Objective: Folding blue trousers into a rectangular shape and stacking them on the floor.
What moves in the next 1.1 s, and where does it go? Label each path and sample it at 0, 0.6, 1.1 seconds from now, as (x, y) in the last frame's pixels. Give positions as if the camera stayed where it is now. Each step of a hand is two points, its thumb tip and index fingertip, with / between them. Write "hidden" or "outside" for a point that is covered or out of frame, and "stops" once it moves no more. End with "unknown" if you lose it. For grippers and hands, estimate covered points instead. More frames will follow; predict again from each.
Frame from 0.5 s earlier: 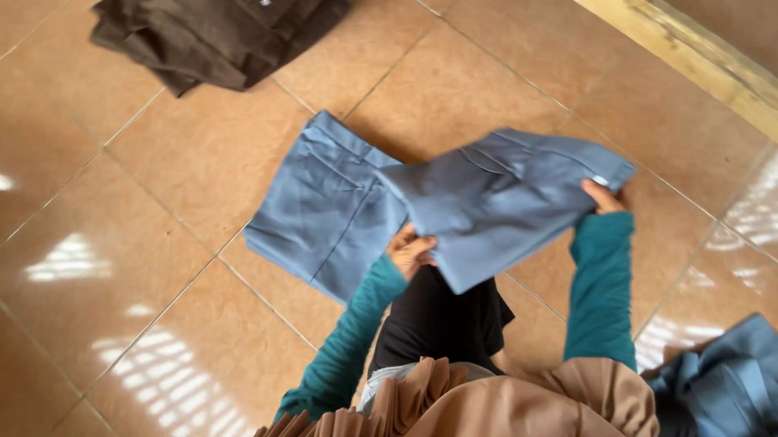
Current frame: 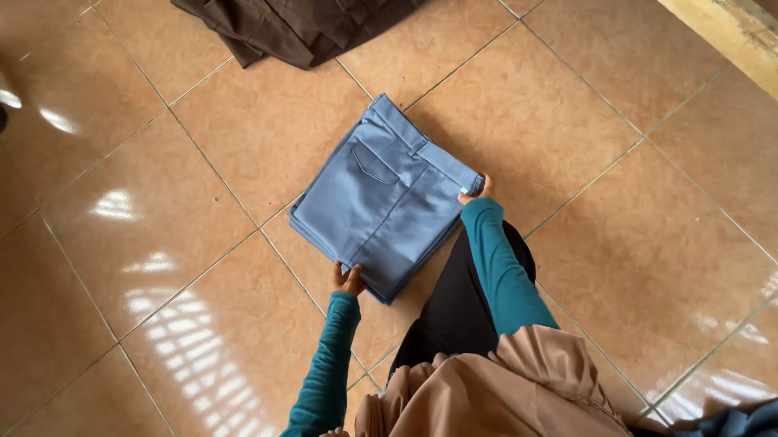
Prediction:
left hand: (360, 263)/(339, 259) (395, 248)/(377, 221) (434, 232)/(417, 204)
right hand: (459, 192)/(482, 171) (460, 202)/(466, 172) (455, 218)/(457, 188)

